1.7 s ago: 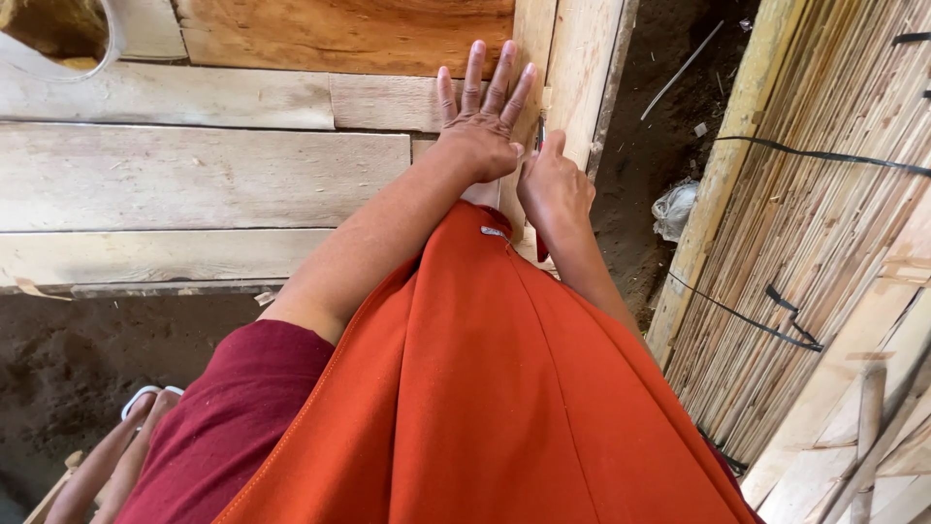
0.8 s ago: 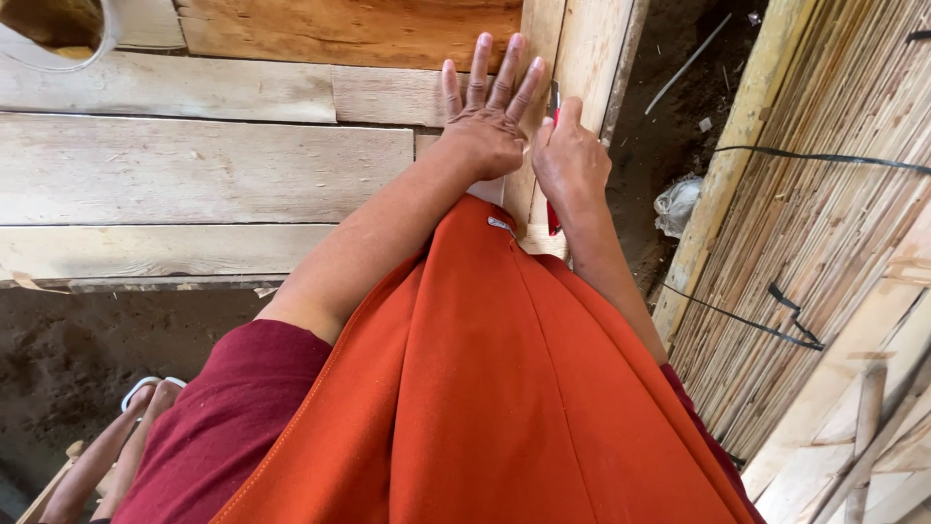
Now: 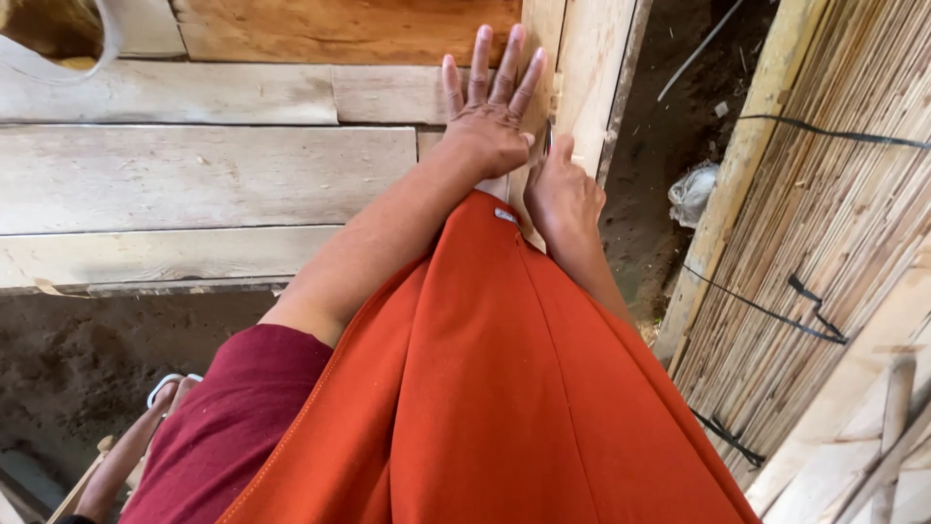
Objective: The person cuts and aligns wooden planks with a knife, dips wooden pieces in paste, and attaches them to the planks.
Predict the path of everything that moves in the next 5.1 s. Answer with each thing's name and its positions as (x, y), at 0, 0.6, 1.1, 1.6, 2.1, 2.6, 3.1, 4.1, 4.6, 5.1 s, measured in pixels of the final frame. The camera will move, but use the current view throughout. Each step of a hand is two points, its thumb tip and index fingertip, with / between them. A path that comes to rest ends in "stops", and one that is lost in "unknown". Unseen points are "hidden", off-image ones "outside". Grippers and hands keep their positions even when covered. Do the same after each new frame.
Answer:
red utility knife: (547, 172) (557, 153) (557, 156) (553, 160) (557, 165) (557, 152) (559, 160) (547, 179) (541, 171) (584, 163)
left hand: (528, 136)/(539, 49) (520, 126)/(540, 54) (525, 129)/(541, 52) (533, 135)/(542, 48) (535, 131)/(542, 48) (542, 114)/(543, 50) (536, 125)/(540, 50) (534, 137)/(544, 50) (491, 138)/(534, 47) (473, 116)/(475, 72)
right hand: (544, 160)/(556, 164) (557, 119)/(567, 118) (552, 116)/(561, 118) (539, 134)/(557, 149) (555, 163)/(566, 167) (558, 114)/(562, 115) (550, 120)/(560, 119) (546, 163)/(558, 170) (509, 180)/(543, 168) (557, 169)/(591, 162)

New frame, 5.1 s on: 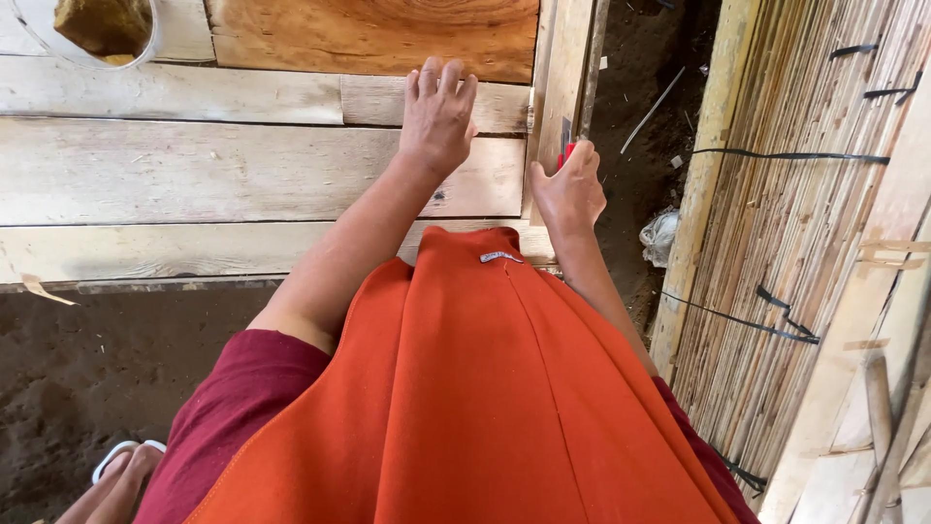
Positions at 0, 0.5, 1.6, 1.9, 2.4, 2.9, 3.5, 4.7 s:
red utility knife: (564, 160) (568, 158) (639, 166) (652, 194) (567, 173) (550, 137) (541, 136) (510, 128)
short pale wood veneer strip: (436, 103) (443, 94) (464, 189) (474, 189) (415, 123) (433, 81) (435, 100) (418, 95)
left hand: (465, 124)/(468, 84) (450, 96)/(492, 77) (516, 172)/(515, 148) (520, 175)/(528, 155) (454, 169)/(478, 169) (332, 114)/(343, 76) (336, 130)/(333, 87) (296, 116)/(310, 85)
right hand: (541, 166)/(570, 160) (556, 155)/(566, 161) (625, 150)/(628, 156) (647, 190)/(660, 174) (531, 148)/(542, 152) (522, 105)/(533, 94) (514, 112)/(524, 104) (480, 138)/(476, 98)

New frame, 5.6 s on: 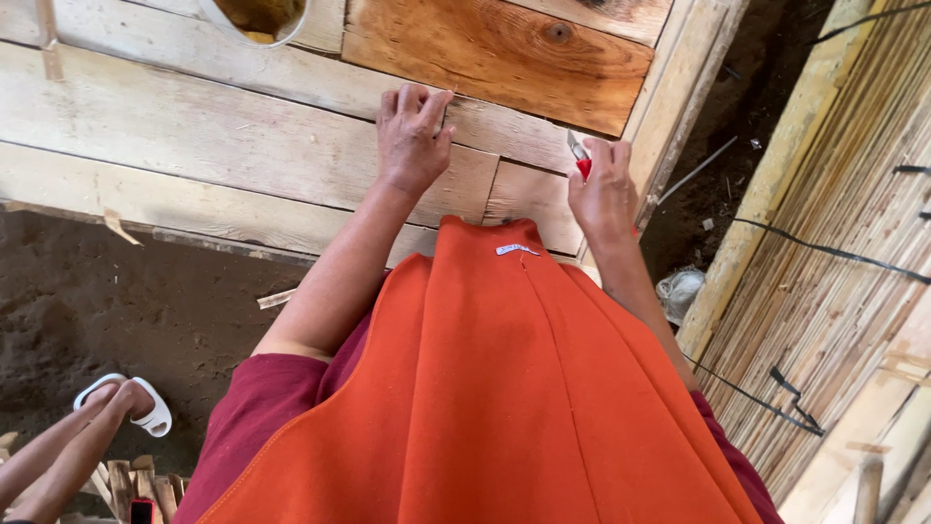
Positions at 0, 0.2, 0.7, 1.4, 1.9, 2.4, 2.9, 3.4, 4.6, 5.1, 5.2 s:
red utility knife: (594, 179) (580, 203) (590, 195) (596, 185) (596, 184) (595, 183) (596, 181) (597, 169) (661, 128) (649, 132) (636, 149)
left hand: (448, 130)/(447, 99) (446, 130)/(447, 100) (446, 130)/(448, 94) (441, 127)/(447, 98) (457, 132)/(448, 90) (467, 154)/(458, 93) (468, 154)/(457, 92) (465, 155)/(457, 92) (472, 96)/(464, 44) stops
right hand: (573, 177)/(582, 148) (567, 193)/(570, 169) (583, 181)/(579, 160) (570, 162)/(583, 153) (572, 166)/(582, 156) (572, 164)/(583, 154) (571, 164)/(582, 155) (575, 168)/(586, 153) (643, 106)/(644, 93) (635, 126)/(640, 116) (623, 147)/(629, 140)

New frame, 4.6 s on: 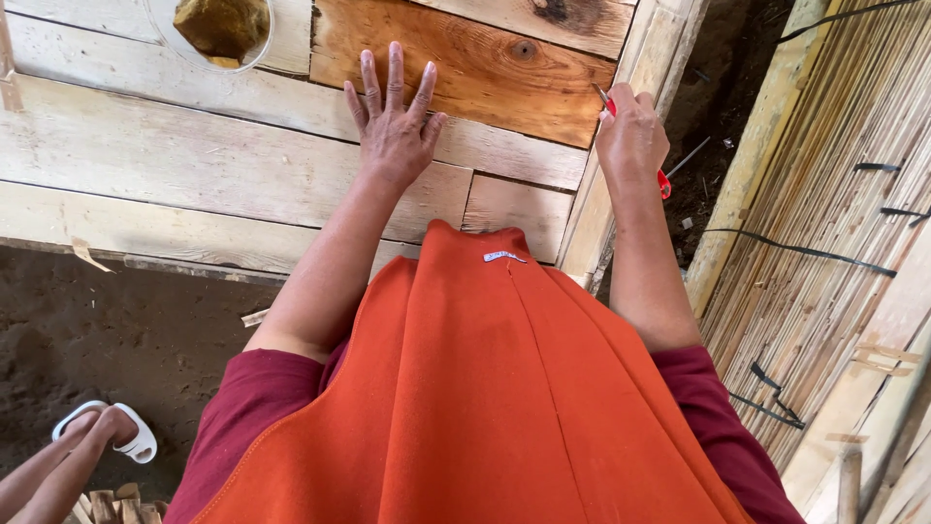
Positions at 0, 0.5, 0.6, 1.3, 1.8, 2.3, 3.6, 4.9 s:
red utility knife: (630, 140) (618, 144) (606, 161) (569, 263) (566, 273) (595, 252) outside outside
left hand: (444, 114)/(434, 64) (445, 115)/(435, 63) (449, 117)/(434, 62) (480, 251)/(479, 183) (478, 251)/(479, 194) (479, 260)/(488, 212) outside (414, 123)/(418, 114)
right hand: (611, 119)/(611, 106) (605, 138)/(608, 129) (595, 159)/(599, 152) (546, 244)/(551, 233) (550, 253)/(557, 244) (573, 233)/(608, 225) outside (412, 125)/(388, 118)

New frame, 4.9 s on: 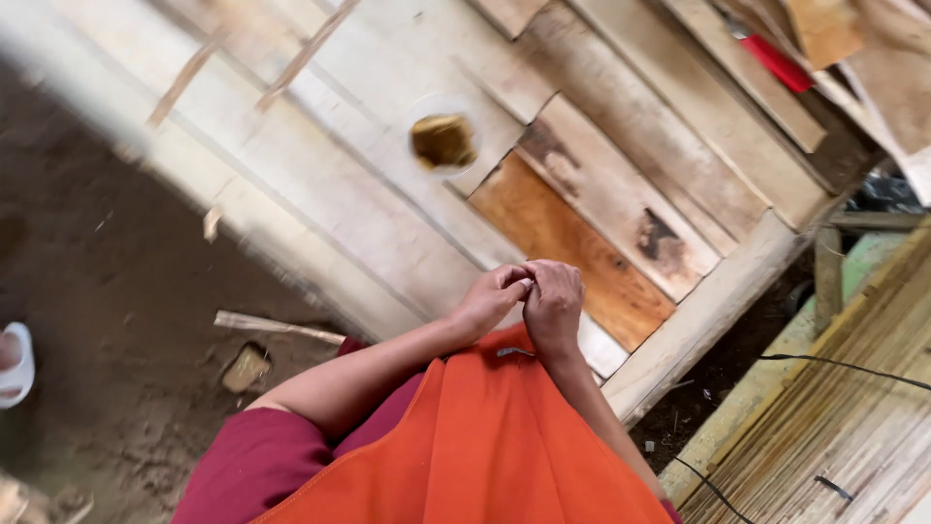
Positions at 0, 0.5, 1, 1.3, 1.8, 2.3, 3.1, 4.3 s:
small brown tape-like strip: (211, 223) (211, 223) (210, 217) (227, 218) (285, 208) (364, 196) (443, 143) (451, 141)
left hand: (534, 278)/(537, 272) (429, 302)/(439, 290) (220, 243)/(213, 234) (215, 223)/(222, 230) (204, 218)/(218, 214) (331, 212)/(342, 187) (439, 114)/(436, 118) (434, 96)/(423, 48)
right hand: (536, 281)/(523, 267) (436, 300)/(420, 291) (235, 246)/(224, 238) (219, 228)/(212, 221) (209, 197)/(224, 205) (355, 201)/(362, 175) (473, 139)/(493, 123) (447, 146)/(458, 161)

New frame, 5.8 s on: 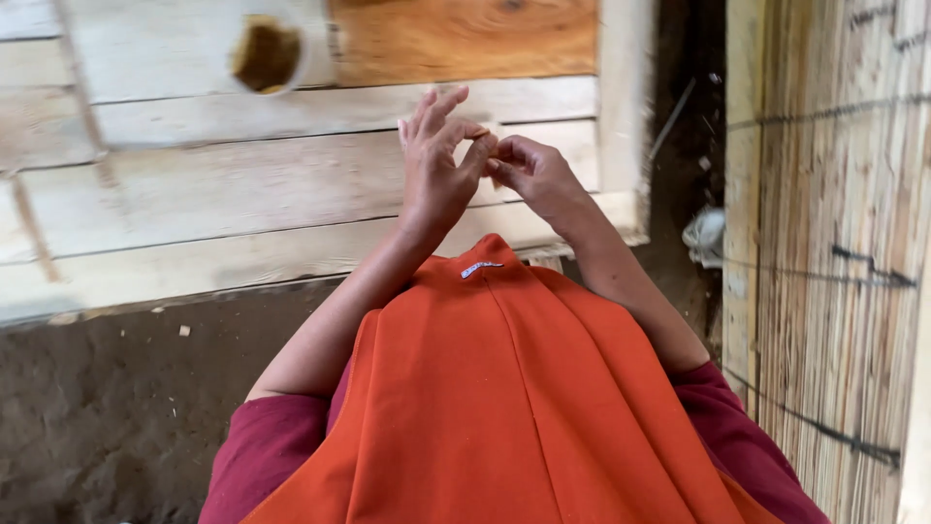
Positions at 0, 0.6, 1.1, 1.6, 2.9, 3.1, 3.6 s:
small brown tape-like strip: (492, 163) (638, 181) (654, 186) (654, 184) (669, 190) (681, 183) (643, 188)
left hand: (488, 141)/(485, 147) (605, 214)/(627, 174) (612, 202)/(648, 182) (610, 200)/(641, 186) (604, 199)/(636, 204) (664, 195)/(659, 173) (638, 192)/(642, 169)
right hand: (484, 163)/(484, 163) (635, 192)/(625, 200) (640, 191)/(630, 197) (644, 188)/(635, 196) (672, 202)/(659, 202) (682, 194)/(690, 161) (650, 194)/(648, 195)

